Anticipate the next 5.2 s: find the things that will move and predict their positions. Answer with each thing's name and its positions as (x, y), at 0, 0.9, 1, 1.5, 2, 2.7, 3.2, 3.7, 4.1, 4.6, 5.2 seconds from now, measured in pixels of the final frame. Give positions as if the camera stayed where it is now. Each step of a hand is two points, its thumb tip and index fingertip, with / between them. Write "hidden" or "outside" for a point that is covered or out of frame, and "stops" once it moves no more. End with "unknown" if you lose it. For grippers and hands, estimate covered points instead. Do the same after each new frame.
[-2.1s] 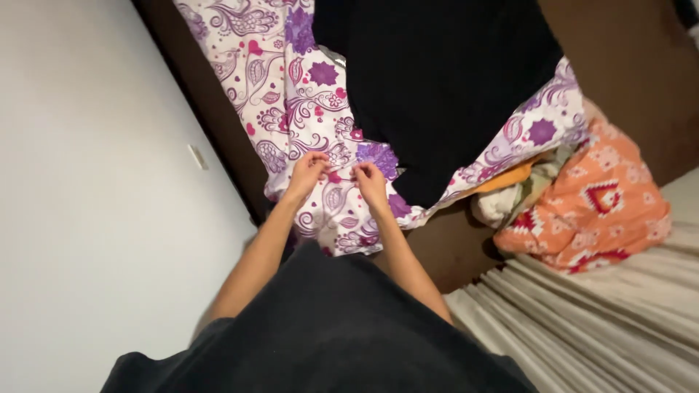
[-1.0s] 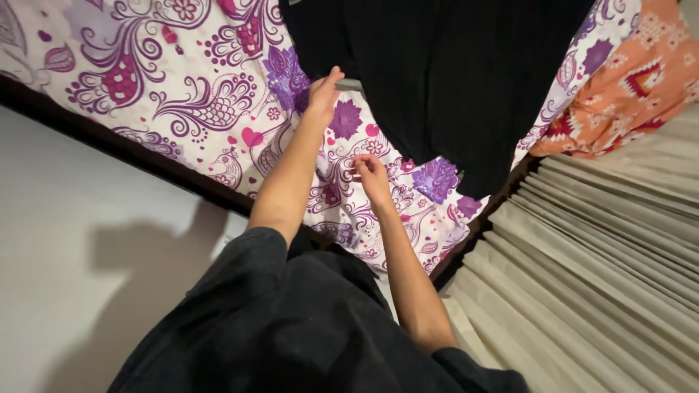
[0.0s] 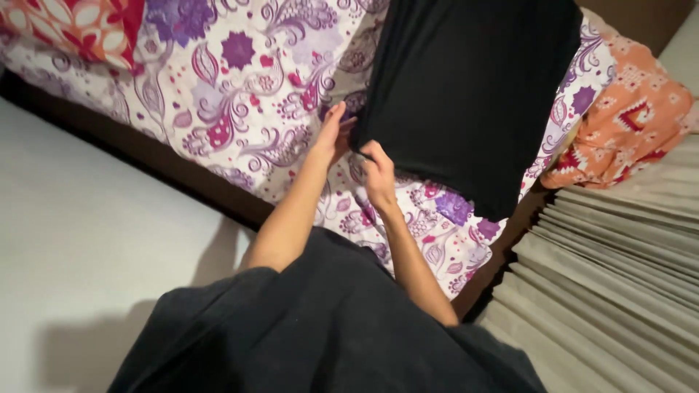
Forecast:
black blanket with silver lining: (470, 82) (452, 70) (449, 70) (453, 64) (436, 61) (394, 57) (376, 86) (376, 86) (376, 86) (376, 86) (453, 154)
left hand: (344, 106)/(346, 105) (297, 94)/(296, 102) (292, 85)/(287, 92) (326, 76)/(324, 73) (302, 14)/(305, 34) (214, 3)/(207, 4) (219, 47)/(210, 31) (358, 180)/(359, 170) (410, 231)/(413, 226) (429, 221)/(430, 221) (440, 217)/(439, 215)
right hand: (363, 164)/(362, 160) (335, 164)/(333, 167) (321, 163)/(324, 162) (327, 67)/(333, 79) (274, 103)/(281, 116) (241, 76)/(250, 70) (258, 114)/(258, 108) (374, 185)/(372, 179) (429, 240)/(426, 233) (444, 234)/(443, 230) (454, 216)/(453, 207)

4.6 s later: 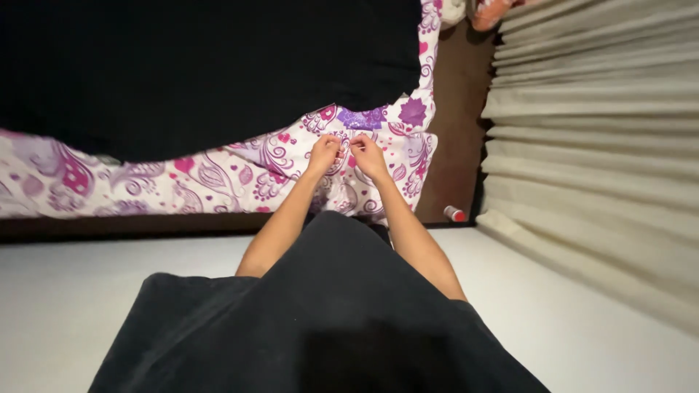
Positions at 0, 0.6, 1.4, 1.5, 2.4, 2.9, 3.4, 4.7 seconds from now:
black blanket with silver lining: (197, 49) (340, 55) (338, 31) (329, 37) (307, 48) (253, 19) stops
left hand: (339, 142)/(341, 141) (359, 130)/(358, 128) (358, 122)/(358, 118) (362, 134)/(361, 127) (360, 178)/(360, 180) (364, 151)/(359, 156) (506, 47)/(500, 41) outside
right hand: (353, 147)/(352, 144) (372, 120)/(369, 112) (398, 92)/(391, 98) (395, 85)/(386, 99) (387, 145)/(386, 137) (447, 100)/(439, 92) (573, 6)/(563, 1) outside

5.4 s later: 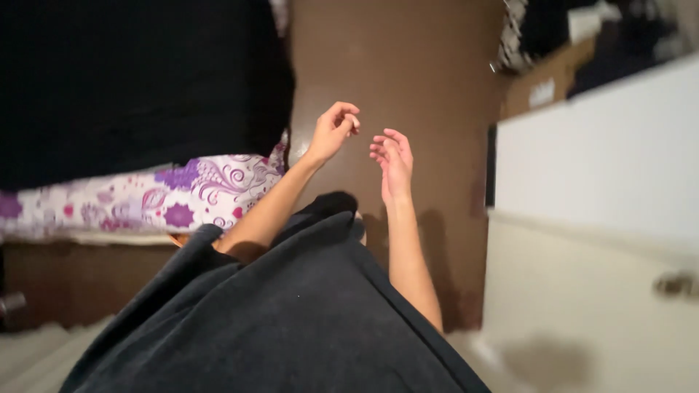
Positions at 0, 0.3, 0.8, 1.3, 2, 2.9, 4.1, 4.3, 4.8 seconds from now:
black blanket with silver lining: (131, 76) (131, 76) (131, 76) (131, 76) (205, 76) (206, 7) outside outside outside
left hand: (351, 118)/(357, 112) (302, 94)/(305, 89) (268, 12)/(268, 4) outside outside outside outside outside outside
right hand: (386, 140)/(385, 131) (349, 100)/(345, 93) (314, 5)/(310, 5) outside outside outside outside outside outside

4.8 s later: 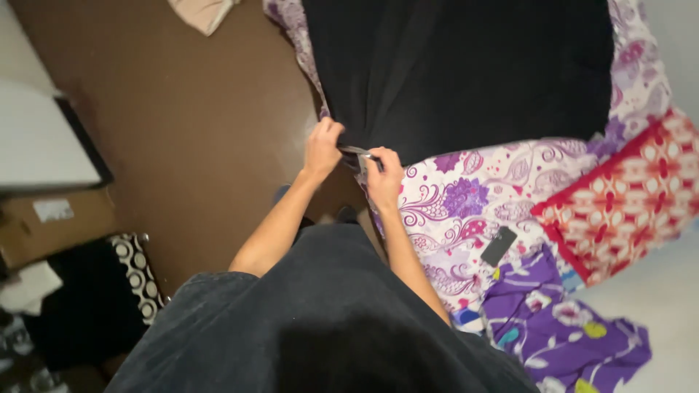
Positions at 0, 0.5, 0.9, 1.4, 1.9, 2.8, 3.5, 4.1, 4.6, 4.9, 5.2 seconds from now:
black blanket with silver lining: (459, 60) (390, 67) (373, 64) (371, 73) (326, 48) (312, 25) (296, 42) (287, 48) (292, 40) (293, 45) (283, 32)
left hand: (332, 142)/(339, 130) (324, 148)/(331, 140) (278, 111)/(288, 95) (237, 74)/(245, 67) (218, 60)/(224, 52) outside (182, 48)/(194, 44) (182, 75)/(190, 70) (184, 63)/(193, 60) (190, 25)/(198, 23) (195, 65)/(225, 38)
right hand: (367, 157)/(371, 155) (354, 171)/(332, 161) (333, 149)/(324, 141) (299, 148)/(306, 148) (232, 95)/(243, 91) (248, 101)/(248, 97) (228, 128)/(234, 119) (227, 148)/(231, 136) (230, 156)/(236, 143) (236, 143)/(243, 128) (206, 53)/(209, 41)

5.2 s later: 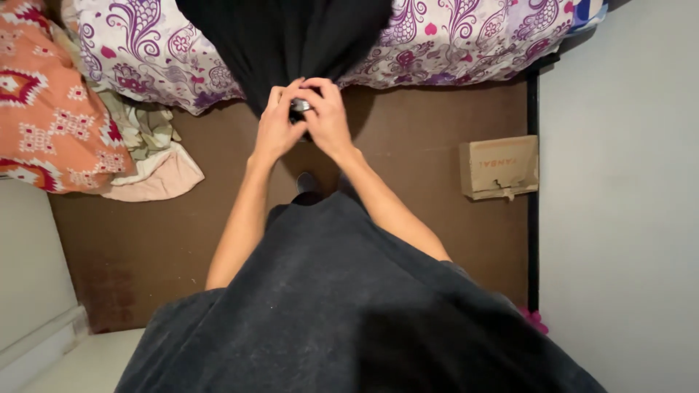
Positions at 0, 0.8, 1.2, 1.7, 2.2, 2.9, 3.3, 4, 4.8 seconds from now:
black blanket with silver lining: (295, 33) (283, 16) (293, 10) (290, 13) outside outside outside outside outside
left hand: (307, 123)/(296, 81) (291, 110)/(298, 96) (320, 123)/(326, 113) (348, 134)/(343, 111) (400, 64)/(399, 61) (428, 17)/(425, 17) outside outside outside
right hand: (304, 104)/(298, 94) (357, 62)/(348, 57) (382, 63)/(382, 47) (377, 82)/(388, 76) (411, 51)/(401, 61) outside outside outside outside

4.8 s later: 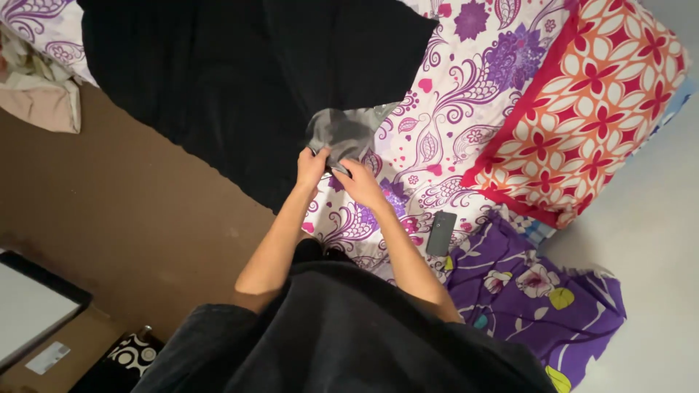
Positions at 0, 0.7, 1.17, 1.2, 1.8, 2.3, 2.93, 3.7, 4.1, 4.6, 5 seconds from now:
black blanket with silver lining: (240, 71) (246, 37) stops
left hand: (328, 147)/(329, 146) (373, 150)/(379, 133) (166, 180)/(162, 168) (150, 180)/(145, 167) outside outside outside outside outside outside outside
right hand: (335, 173)/(334, 166) (410, 127)/(423, 110) (228, 153)/(221, 142) (212, 148)/(204, 137) outside outside outside outside outside outside outside

